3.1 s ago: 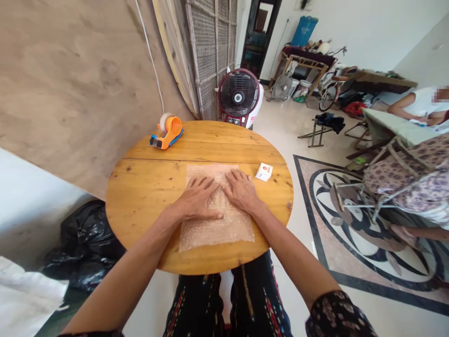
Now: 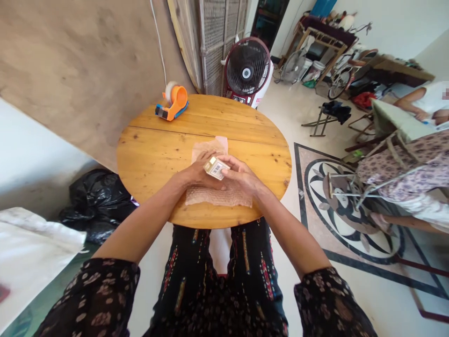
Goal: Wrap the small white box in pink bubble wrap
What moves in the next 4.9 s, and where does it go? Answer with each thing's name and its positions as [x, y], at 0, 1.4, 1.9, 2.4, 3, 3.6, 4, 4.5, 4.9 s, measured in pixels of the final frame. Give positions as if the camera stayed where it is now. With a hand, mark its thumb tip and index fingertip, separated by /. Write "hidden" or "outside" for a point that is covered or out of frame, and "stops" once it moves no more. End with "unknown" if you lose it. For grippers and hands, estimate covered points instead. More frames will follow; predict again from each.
pink bubble wrap sheet: hidden [216, 186] [214, 187] [215, 186] [217, 180] [216, 182] [225, 183] [225, 169] [231, 168]
right hand: [223, 172]/[217, 160] [225, 179]/[223, 162] [225, 180]/[223, 164] [226, 181]/[225, 159] [227, 179]/[226, 157] [236, 164]/[234, 149] [237, 163]/[233, 149] [240, 159]/[232, 153] [251, 155]/[238, 157]

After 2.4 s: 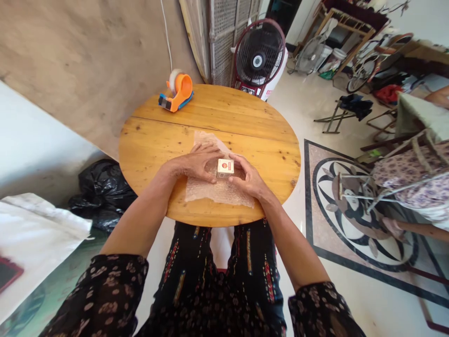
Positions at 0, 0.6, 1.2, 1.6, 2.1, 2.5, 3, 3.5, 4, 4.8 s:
pink bubble wrap sheet: [217, 183] [220, 177] [219, 179] [227, 181] [228, 166] [235, 166] [231, 163] [227, 161] [224, 163] [216, 164]
right hand: [228, 179]/[228, 155] [229, 177]/[229, 154] [240, 161]/[239, 145] [242, 160]/[238, 144] [244, 156]/[237, 149] [256, 152]/[243, 153] [241, 162]/[244, 166] [238, 165]/[230, 154] [229, 169]/[225, 169] [234, 173]/[230, 174]

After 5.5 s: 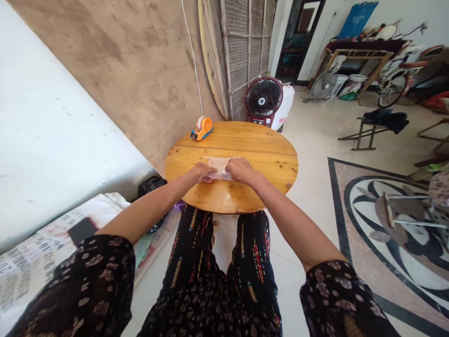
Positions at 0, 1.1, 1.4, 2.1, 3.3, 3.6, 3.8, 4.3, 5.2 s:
pink bubble wrap sheet: [219, 168] [221, 168] [222, 168] [226, 165] [230, 163] [231, 164] [231, 165] stops
left hand: [218, 171]/[215, 172] [220, 168]/[219, 167] [222, 168]/[222, 168] [227, 170]/[227, 170] [225, 173]/[229, 174] [225, 173]/[228, 175] [224, 173]/[229, 174] [228, 174]/[235, 173] [228, 174]/[232, 176]
right hand: [232, 171]/[230, 173] [231, 171]/[228, 173] [230, 172]/[227, 172] [230, 171]/[227, 161] [239, 170]/[231, 160] [246, 171]/[244, 167] [245, 172]/[248, 168] [240, 169]/[243, 164] [242, 173]/[245, 173]

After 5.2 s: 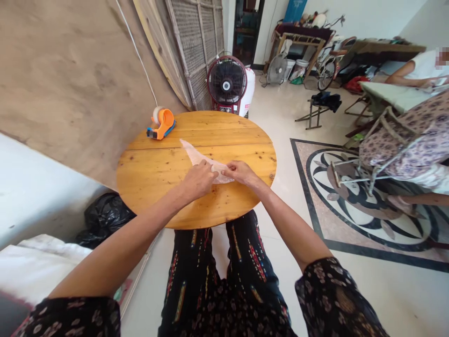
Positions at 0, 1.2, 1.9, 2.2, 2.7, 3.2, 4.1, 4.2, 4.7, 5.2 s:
pink bubble wrap sheet: [213, 168] [211, 165] [206, 161] [204, 160] [202, 159] [200, 162] [201, 161] [200, 160] [200, 160] [206, 156]
left hand: [209, 178]/[213, 178] [207, 178]/[219, 164] [204, 178]/[219, 161] [204, 179]/[217, 159] [200, 180]/[212, 159] [196, 178]/[200, 171] [207, 175]/[202, 180] stops
right hand: [224, 172]/[226, 171] [221, 171]/[226, 174] [213, 168]/[214, 171] [213, 170]/[210, 174] [213, 175]/[206, 174] [212, 173]/[207, 178] [209, 172]/[206, 178] [211, 171]/[205, 175] [205, 153]/[207, 142] [221, 144]/[218, 137]

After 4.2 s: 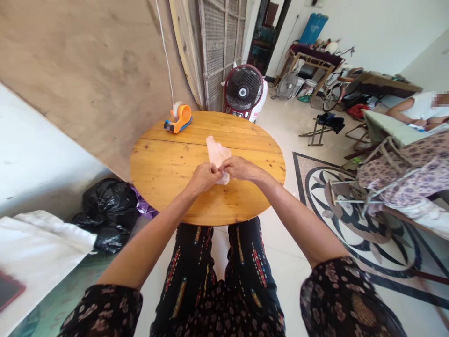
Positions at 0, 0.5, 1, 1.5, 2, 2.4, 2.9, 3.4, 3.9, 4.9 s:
right hand: [228, 172]/[221, 175] [224, 154]/[227, 143] [239, 147]/[236, 140] [222, 146]/[222, 145] [226, 143]/[225, 146] [223, 140]/[226, 146] [225, 141]/[230, 148] [236, 140]/[237, 143] [236, 150]/[229, 147] [230, 150]/[224, 150]

